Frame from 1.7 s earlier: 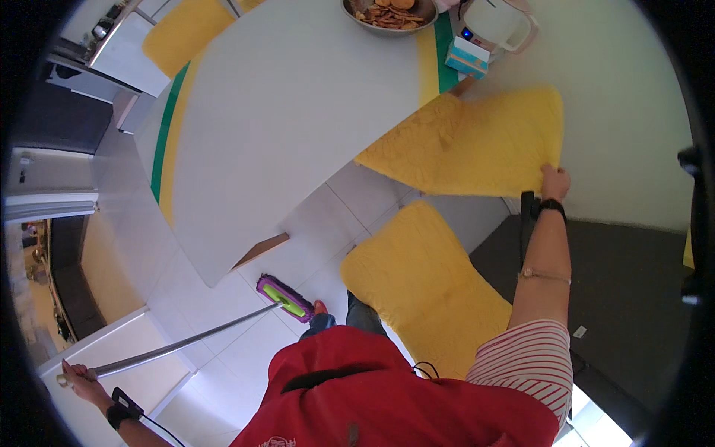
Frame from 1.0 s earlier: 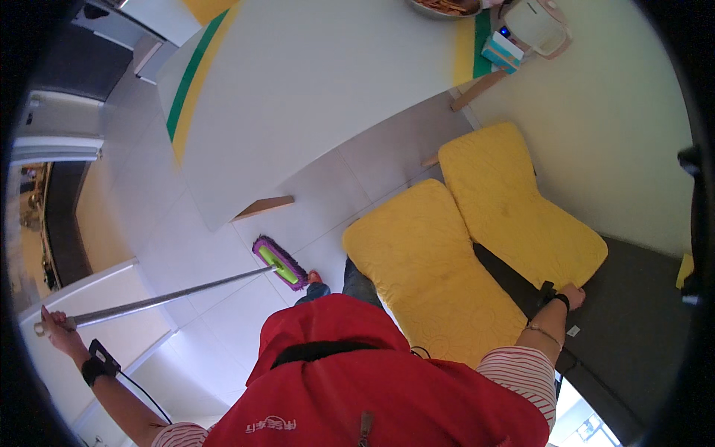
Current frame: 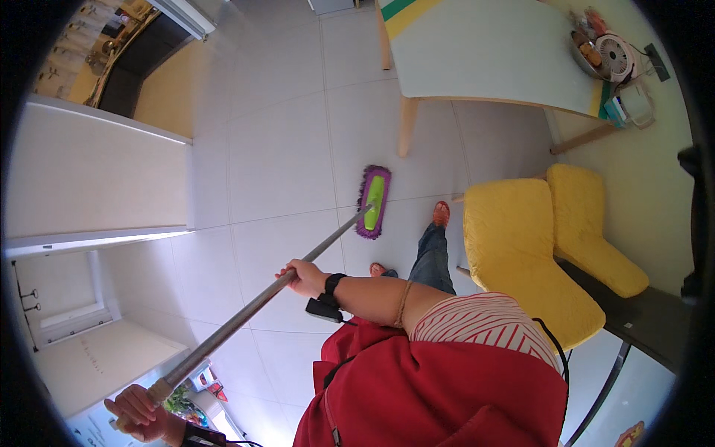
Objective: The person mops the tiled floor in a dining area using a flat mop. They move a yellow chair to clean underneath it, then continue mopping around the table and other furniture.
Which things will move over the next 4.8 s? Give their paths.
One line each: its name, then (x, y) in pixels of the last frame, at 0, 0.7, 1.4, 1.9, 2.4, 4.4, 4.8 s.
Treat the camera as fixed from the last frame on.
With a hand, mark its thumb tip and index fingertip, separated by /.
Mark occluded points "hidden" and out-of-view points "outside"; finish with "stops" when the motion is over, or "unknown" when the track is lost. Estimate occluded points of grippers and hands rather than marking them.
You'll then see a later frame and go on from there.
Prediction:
flat mop with purple and green head and metal handle: (311, 256) (440, 163) (466, 153) (393, 172) (482, 119) (448, 132) (465, 139)
left hand: (129, 423)/(127, 413) (253, 241)/(248, 241) (356, 238)/(357, 235) (165, 291)/(181, 282) (425, 127)/(435, 134) (283, 201)/(298, 215) (411, 154)/(421, 164)
right hand: (287, 265)/(289, 265) (402, 179)/(402, 180) (436, 186)/(435, 184) (354, 191)/(356, 196) (480, 124)/(479, 126) (420, 167)/(422, 163) (476, 138)/(475, 141)

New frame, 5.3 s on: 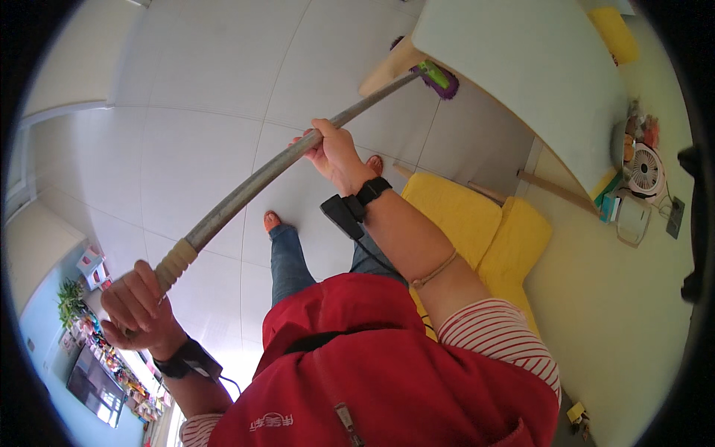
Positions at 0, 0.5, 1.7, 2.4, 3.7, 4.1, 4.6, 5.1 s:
flat mop with purple and green head and metal handle: (344, 117) (396, 119) (337, 122) (250, 208) (497, 158) (204, 233) (219, 258) (209, 198)
left hand: (103, 321)/(134, 326) (205, 219)/(226, 233) (102, 285)/(124, 284) (62, 377)/(76, 371) (271, 287)/(277, 259) unknown
right hand: (321, 120)/(319, 126) (375, 138)/(378, 136) (318, 133)/(317, 135) (244, 193)/(247, 199) (436, 134)/(426, 135) (218, 166)/(207, 181) (221, 181)/(218, 191) (200, 173)/(196, 183)

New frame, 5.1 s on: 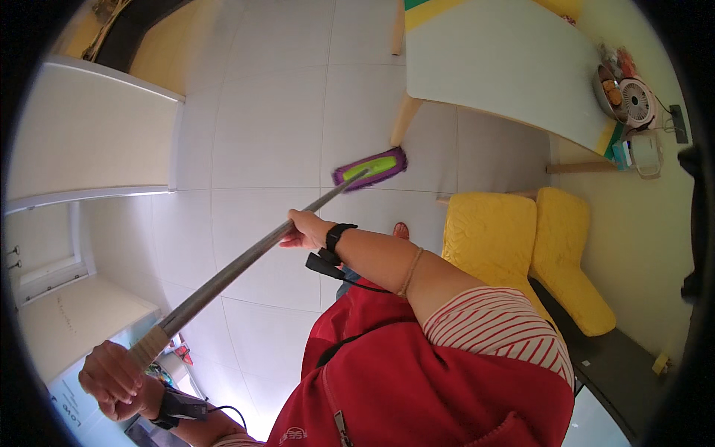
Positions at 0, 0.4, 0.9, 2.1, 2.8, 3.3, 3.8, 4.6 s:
flat mop with purple and green head and metal handle: (314, 207) (378, 178) (327, 244) (279, 109) (234, 97) (298, 45) (306, 50) (276, 76)
left hand: (105, 389)/(114, 394) (125, 366)/(140, 369) (158, 403)/(171, 407) (81, 194)/(86, 198) (76, 183)/(80, 187) (170, 39)/(176, 51) (147, 67)/(149, 72) (108, 106)/(115, 98)
right hand: (290, 215)/(288, 223) (342, 187)/(341, 196) (313, 243)/(313, 250) (275, 138)/(274, 142) (240, 127)/(238, 134) (343, 74)/(343, 76) (304, 93)/(310, 91) (260, 98)/(267, 99)

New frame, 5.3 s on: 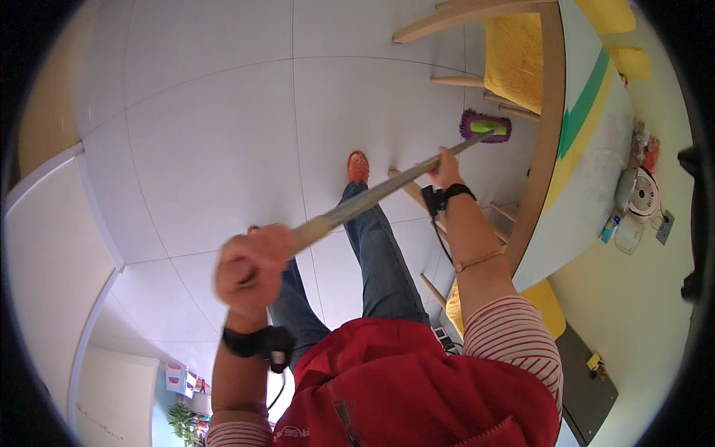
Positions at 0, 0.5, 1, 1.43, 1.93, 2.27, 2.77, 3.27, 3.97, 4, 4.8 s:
flat mop with purple and green head and metal handle: (422, 168) (172, 298) (429, 194) (374, 191) (210, 291) (339, 278) (172, 292) (345, 319) (223, 365) (232, 365) (236, 359)
right hand: (435, 147)/(429, 150) (155, 324)/(165, 317) (356, 193)/(364, 181) (324, 198)/(333, 191) (188, 281)/(189, 285) (307, 226)/(303, 228) (147, 285)/(151, 291) (306, 225)/(304, 228) (191, 305)/(201, 293) (197, 306)/(205, 295) (209, 307)/(210, 309)

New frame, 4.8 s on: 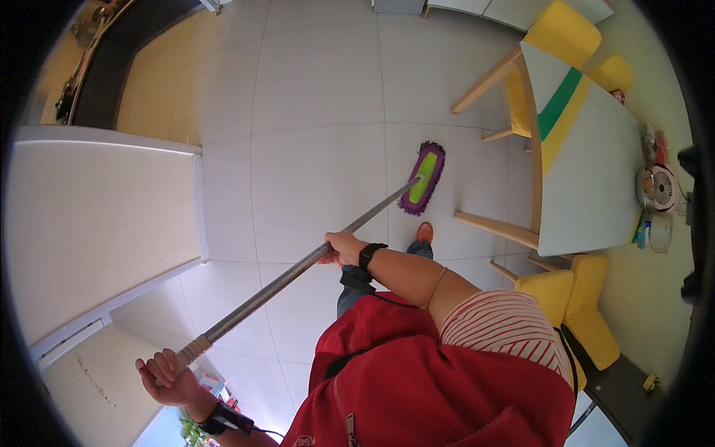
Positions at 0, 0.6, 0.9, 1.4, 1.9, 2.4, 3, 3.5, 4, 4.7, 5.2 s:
flat mop with purple and green head and metal handle: (355, 226) (388, 154) (382, 233) (319, 220) (468, 174) (456, 227) (515, 317) (519, 351) (500, 303) (431, 354) (428, 356)
left hand: (138, 370)/(144, 371) (211, 332)/(207, 308) (124, 376)/(111, 345) (160, 410)/(131, 343) (303, 315)/(302, 311) (303, 363)/(315, 353) (355, 354)/(353, 336) (383, 293)/(387, 284) (342, 179)/(346, 173) (357, 182)/(355, 177) (375, 156)/(377, 157)
right hand: (324, 236)/(322, 241) (361, 166)/(359, 170) (345, 227)/(343, 232) (330, 195)/(333, 172) (486, 159)/(489, 173) (466, 234)/(465, 240) (529, 321)/(524, 328) (532, 366)/(527, 373) (516, 339)/(508, 347) (427, 385)/(417, 392) (424, 387)/(414, 390)

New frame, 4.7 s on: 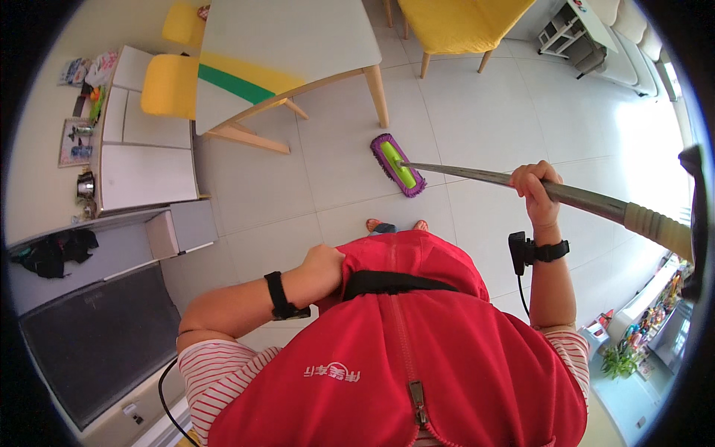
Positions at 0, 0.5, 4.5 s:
flat mop with purple and green head and metal handle: (492, 177) (495, 177) (446, 185)
left hand: (342, 271)/(339, 272) (313, 268)/(314, 267) (318, 123)/(318, 122)
right hand: (527, 174)/(536, 185) (532, 175)/(536, 186) (493, 200)/(483, 208)

